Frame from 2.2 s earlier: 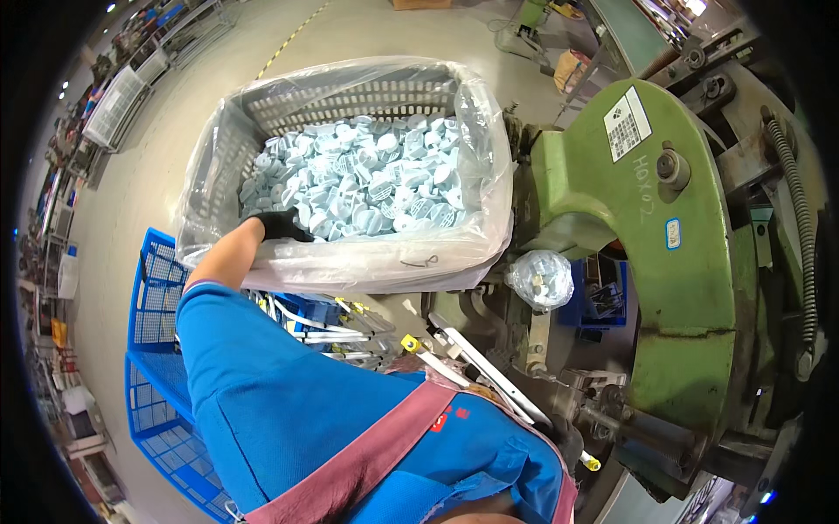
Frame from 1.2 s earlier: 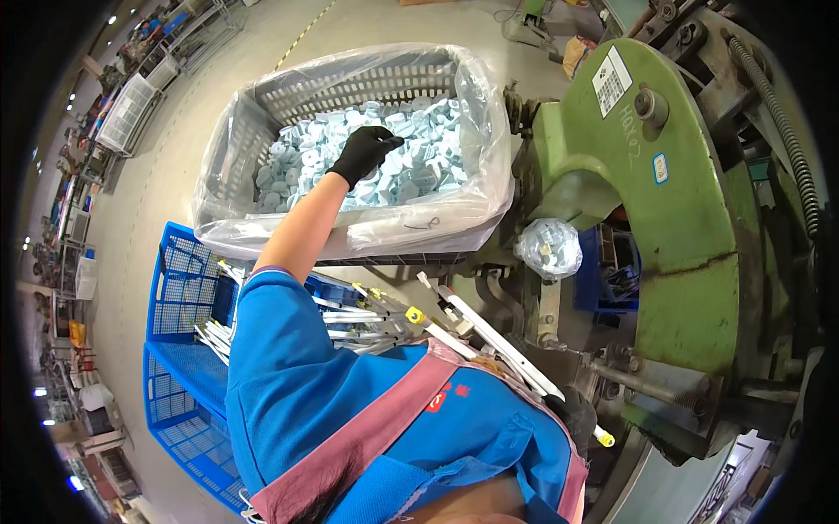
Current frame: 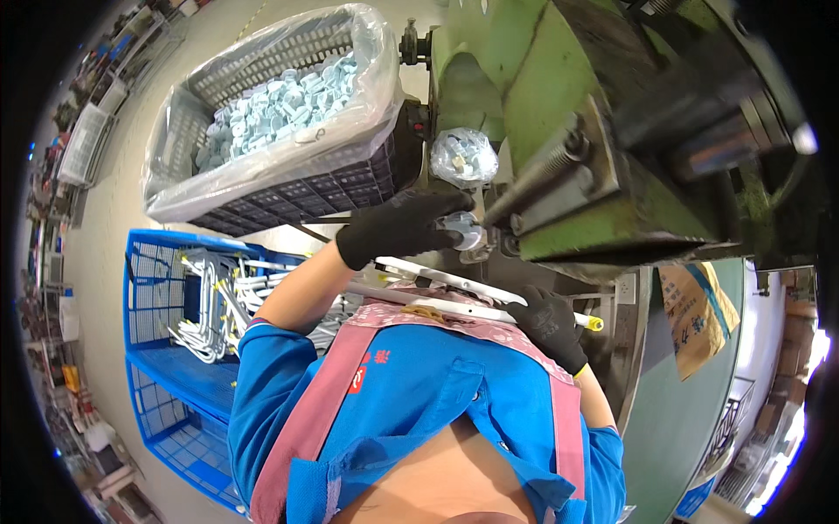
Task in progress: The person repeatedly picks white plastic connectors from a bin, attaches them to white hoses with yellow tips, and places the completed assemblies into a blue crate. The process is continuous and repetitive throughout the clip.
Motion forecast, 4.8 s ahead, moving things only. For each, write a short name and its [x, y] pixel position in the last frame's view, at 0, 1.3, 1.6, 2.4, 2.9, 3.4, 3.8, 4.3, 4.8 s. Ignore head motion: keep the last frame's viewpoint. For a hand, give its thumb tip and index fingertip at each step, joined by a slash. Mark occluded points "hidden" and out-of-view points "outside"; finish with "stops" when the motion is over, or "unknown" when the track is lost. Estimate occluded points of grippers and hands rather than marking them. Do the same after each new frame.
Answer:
white tube frame with yellow tips: [459, 295] [468, 262] [463, 264] [475, 271] [468, 243] [467, 242] [480, 243] stops
pale round plastic connector half: [461, 232] [489, 248] stops
pale round plastic connector half: hidden hidden hidden hidden hidden hidden hidden [441, 311] [455, 334]
left hand: [463, 240]/[470, 197] [402, 281]/[390, 276] [403, 284]/[393, 282] [384, 242]/[385, 242] [382, 242]/[382, 240] [381, 241]/[383, 238] [383, 242]/[382, 236] [437, 262]/[455, 269] [458, 355]/[472, 321]
right hand: [518, 318]/[513, 310] [557, 236]/[545, 221] [551, 239]/[542, 221] [554, 284]/[545, 271] [535, 262]/[527, 241] [535, 265]/[528, 239] [516, 295]/[518, 256] [515, 274]/[533, 227] [512, 268]/[531, 227]

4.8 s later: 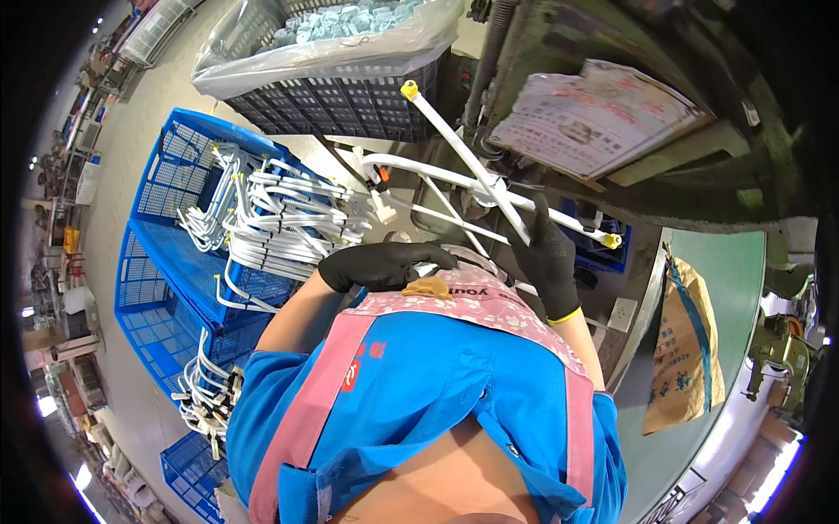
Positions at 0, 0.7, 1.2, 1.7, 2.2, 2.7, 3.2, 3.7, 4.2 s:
white tube frame with yellow tips: [482, 190] [502, 193] [492, 194] [481, 197] [486, 195] [486, 193] [483, 226] [500, 278] [439, 275]
pale round plastic connector half: [426, 269] [493, 178] [487, 181] [495, 193] [503, 194] [503, 194] hidden hidden hidden
left hand: [421, 290]/[449, 265] [506, 206]/[495, 158] [465, 189]/[468, 147] [424, 179]/[442, 153] [436, 167]/[456, 147] [438, 173]/[453, 151] [447, 232]/[471, 193] [437, 240]/[441, 225] [370, 202]/[366, 210]
right hand: [509, 230]/[540, 190] [500, 220]/[533, 182] [510, 223]/[534, 191] [540, 214]/[545, 209] [540, 223]/[549, 223] [539, 214]/[550, 215] [507, 240]/[513, 229] [526, 340]/[523, 332] [560, 328]/[559, 316]

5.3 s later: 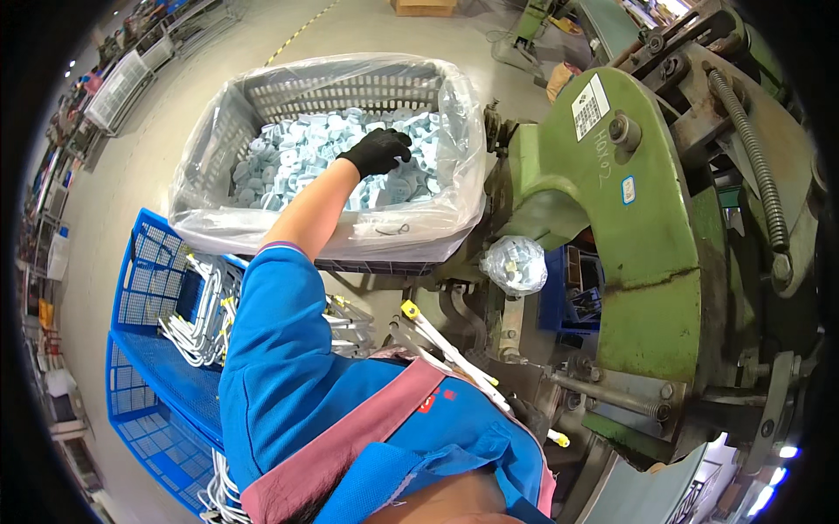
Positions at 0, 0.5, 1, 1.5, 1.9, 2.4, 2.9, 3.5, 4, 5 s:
white tube frame with yellow tips: [461, 362] [458, 356] [457, 355] [457, 355] [454, 357] [457, 350] [504, 358] [472, 338] [480, 324] [486, 321]
pale round plastic connector half: hidden hidden hidden hidden hidden [490, 313] [530, 357] stops
left hand: [396, 161]/[404, 157] [406, 148]/[411, 142] [426, 166]/[426, 164] [411, 176]/[404, 172] [402, 173]/[398, 167] [487, 322]/[494, 288] [524, 366]/[533, 347] [446, 376]/[449, 362] [445, 360]/[449, 348] [475, 372]/[478, 356]
right hand: [503, 412]/[507, 396] [499, 405]/[503, 391] [498, 407]/[503, 396] [494, 406]/[499, 397] [495, 403]/[498, 392] [531, 391]/[521, 375] [546, 395]/[551, 380] [555, 368]/[552, 353] [557, 350]/[552, 340] [542, 362]/[548, 336]

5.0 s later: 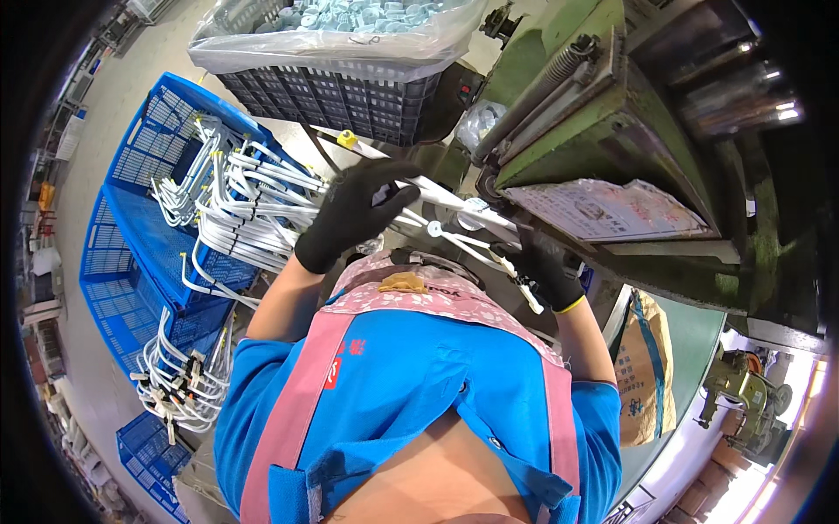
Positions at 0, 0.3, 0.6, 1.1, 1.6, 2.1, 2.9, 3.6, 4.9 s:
white tube frame with yellow tips: [456, 212] [449, 202] [444, 200] [440, 190] [442, 202] [467, 201] [461, 207] [413, 204] [413, 204]
pale round plastic connector half: [384, 195] [408, 234] [428, 275] [424, 247] [440, 288] [453, 325] stops
left hand: [407, 191]/[416, 176] [420, 228]/[443, 208] [445, 293]/[467, 262] [456, 279]/[465, 245] [401, 237]/[403, 224] [341, 302]/[340, 288] [373, 327]/[374, 314] [443, 336]/[443, 329] [444, 328]/[450, 323]
right hand: [499, 249]/[512, 218] [505, 256]/[512, 222] [503, 256]/[510, 233] [496, 245]/[508, 235] [511, 246]/[513, 231] [520, 246]/[522, 227] [509, 247]/[518, 226] [418, 394]/[430, 389] [438, 377]/[452, 377]

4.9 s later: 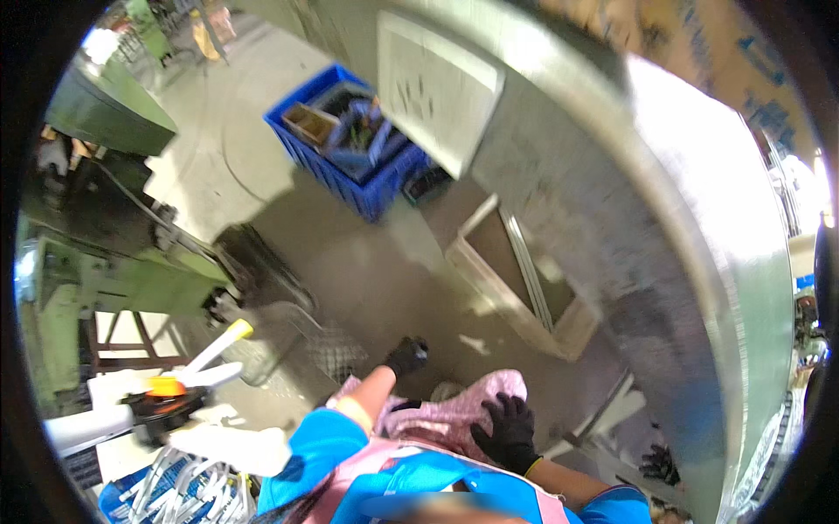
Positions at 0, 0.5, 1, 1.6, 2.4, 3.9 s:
white tube frame with yellow tips: [144, 413] [144, 413] [144, 413] [128, 348] [143, 353] [122, 322]
left hand: [423, 360]/[421, 347] [394, 508]/[407, 491] outside unknown
right hand: [476, 431]/[487, 406] [455, 454]/[463, 429] outside unknown

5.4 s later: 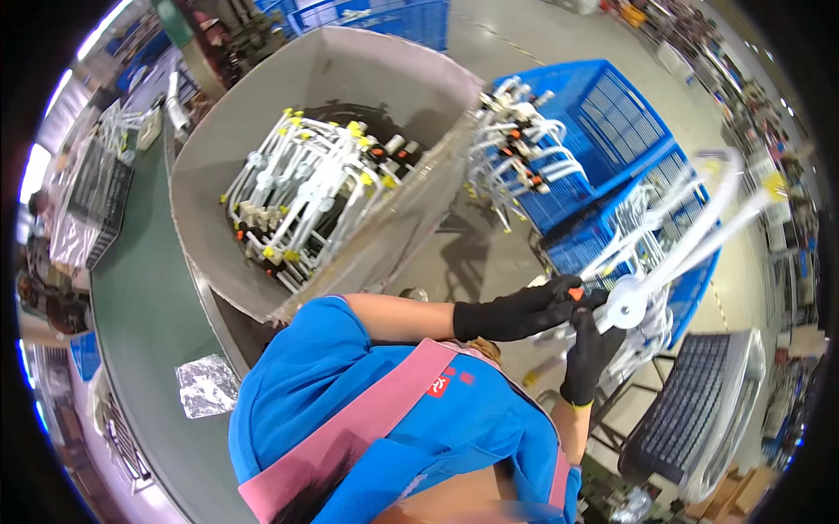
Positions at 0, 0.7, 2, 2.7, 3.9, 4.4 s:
white tube frame with yellow tips: [649, 262] [342, 150] [314, 152] [307, 168] stops
pale round plastic connector half: [652, 220] [458, 14] [211, 108] [240, 140] hidden hidden
pale round plastic connector half: [652, 220] [458, 14] [211, 108] [240, 140] hidden hidden
pale round plastic connector half: [627, 304] [163, 64] [352, 166] [310, 164] hidden hidden
pale round plastic connector half: [627, 304] [160, 62] [351, 165] [310, 164] hidden hidden
left hand: [566, 338]/[583, 285] [204, 134]/[206, 114] [258, 243]/[236, 230] [318, 248]/[300, 242] [497, 163]/[496, 155] [549, 179]/[546, 181]
right hand: [581, 311]/[595, 295] [571, 42]/[588, 31] [362, 122]/[363, 126] [370, 203]/[364, 208] [591, 262]/[585, 260] [623, 290]/[614, 289]

